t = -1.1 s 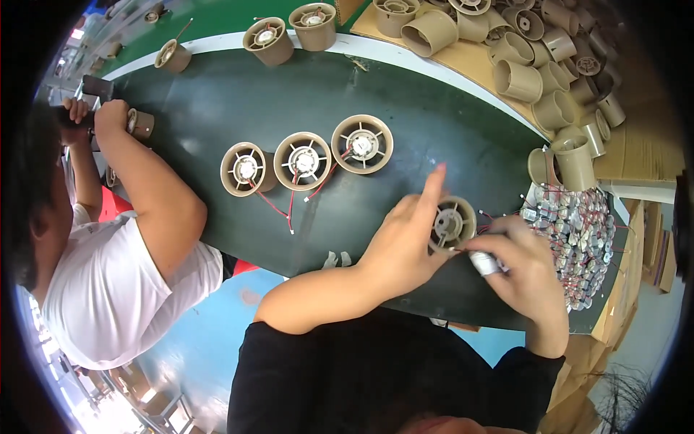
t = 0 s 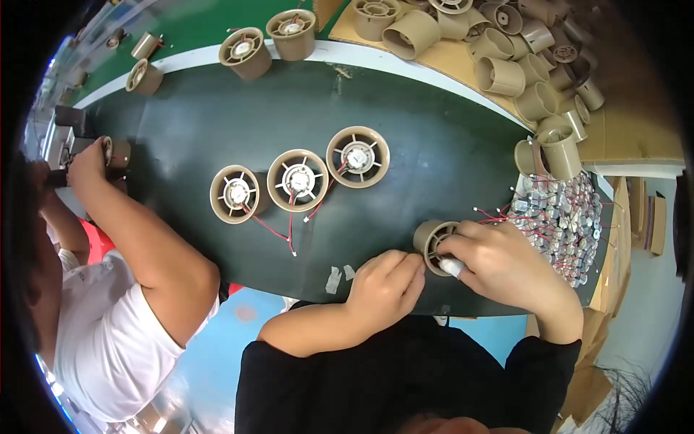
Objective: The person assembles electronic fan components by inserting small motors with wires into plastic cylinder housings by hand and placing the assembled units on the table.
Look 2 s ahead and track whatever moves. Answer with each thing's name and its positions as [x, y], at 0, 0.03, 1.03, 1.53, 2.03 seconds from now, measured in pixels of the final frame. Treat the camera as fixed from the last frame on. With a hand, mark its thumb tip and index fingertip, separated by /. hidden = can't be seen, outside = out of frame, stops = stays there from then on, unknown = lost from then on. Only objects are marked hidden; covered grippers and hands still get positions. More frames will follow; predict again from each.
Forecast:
tan cylindrical fan housing with motor: [438, 246] [438, 245] [429, 242] [421, 237] [399, 231]
left hand: [415, 268]/[419, 260] [413, 268]/[416, 261] [419, 264]/[418, 212] [416, 257]/[409, 209] [414, 248]/[391, 196]
right hand: [463, 267]/[450, 252] [467, 269]/[453, 253] [447, 251]/[430, 236] [450, 241]/[426, 230] [404, 221]/[385, 193]

